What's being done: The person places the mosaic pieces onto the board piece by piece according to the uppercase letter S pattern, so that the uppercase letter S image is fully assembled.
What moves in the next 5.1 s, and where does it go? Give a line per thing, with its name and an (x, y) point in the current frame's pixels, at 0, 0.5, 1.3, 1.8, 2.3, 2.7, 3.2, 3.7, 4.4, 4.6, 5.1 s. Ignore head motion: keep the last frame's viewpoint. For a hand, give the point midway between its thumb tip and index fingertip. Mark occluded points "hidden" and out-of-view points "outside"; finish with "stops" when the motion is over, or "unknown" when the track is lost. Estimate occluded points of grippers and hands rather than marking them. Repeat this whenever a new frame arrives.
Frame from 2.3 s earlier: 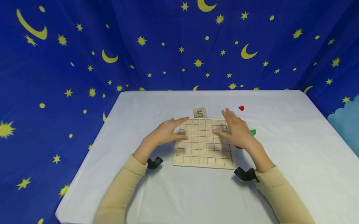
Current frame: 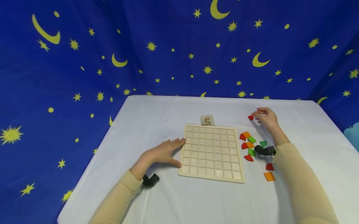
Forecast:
red quarter-circle mosaic piece: (251, 118) (250, 118) (251, 114) (256, 102) (252, 98) (244, 102) (229, 114) (222, 124) (218, 131) (218, 134) (216, 136)
right hand: (254, 111) (250, 114) (250, 113) (254, 100) (253, 96) (243, 100) (228, 113) (220, 122) (217, 129) (216, 132) (214, 134)

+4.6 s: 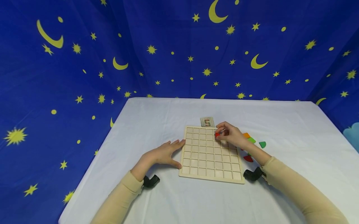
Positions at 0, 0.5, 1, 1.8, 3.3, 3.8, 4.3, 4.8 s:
orange square mosaic piece: (246, 135) (246, 135) (246, 135) (246, 135) (246, 135) (246, 135) (253, 120) (237, 121)
right hand: (215, 133) (213, 135) (213, 135) (230, 117) (244, 134) (244, 132) (252, 118) (237, 119)

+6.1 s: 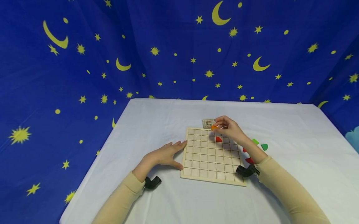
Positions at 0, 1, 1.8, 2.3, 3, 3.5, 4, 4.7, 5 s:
orange square mosaic piece: (214, 128) (212, 137) stops
right hand: (214, 125) (210, 136) (214, 123) (226, 123) (241, 127) (242, 135) stops

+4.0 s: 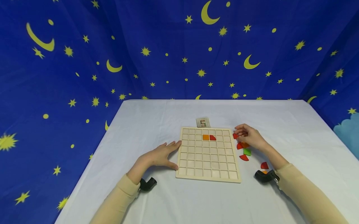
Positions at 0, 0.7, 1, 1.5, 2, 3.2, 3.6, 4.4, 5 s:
red quarter-circle mosaic piece: (236, 136) (236, 134) (237, 135) (238, 135) (239, 136) (240, 125) (229, 124) (203, 128) (199, 131)
right hand: (235, 134) (235, 133) (235, 133) (233, 134) (235, 133) (238, 123) (226, 122) (200, 127) (196, 131)

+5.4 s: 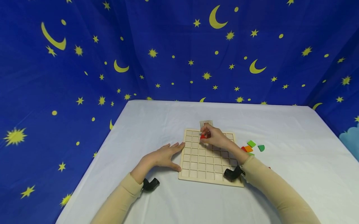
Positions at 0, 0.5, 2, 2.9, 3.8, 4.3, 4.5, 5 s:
light green square mosaic piece: (251, 144) (251, 144) (251, 144) (251, 144) (252, 143) (256, 136) (256, 131) (245, 130)
right hand: (199, 137) (199, 137) (210, 123) (257, 129) (252, 140) (255, 134) (256, 130) (245, 129)

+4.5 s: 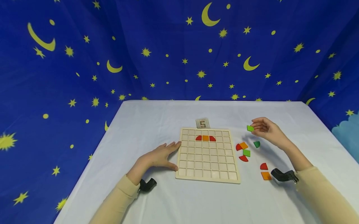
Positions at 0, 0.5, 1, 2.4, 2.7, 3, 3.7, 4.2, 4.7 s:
light green square mosaic piece: (250, 128) (239, 127) (214, 132) (200, 137) (199, 139) (199, 140) (198, 143) stops
right hand: (251, 127) (240, 126) (215, 130) (200, 135) (199, 138) (199, 138) (198, 143) (199, 139) (205, 129)

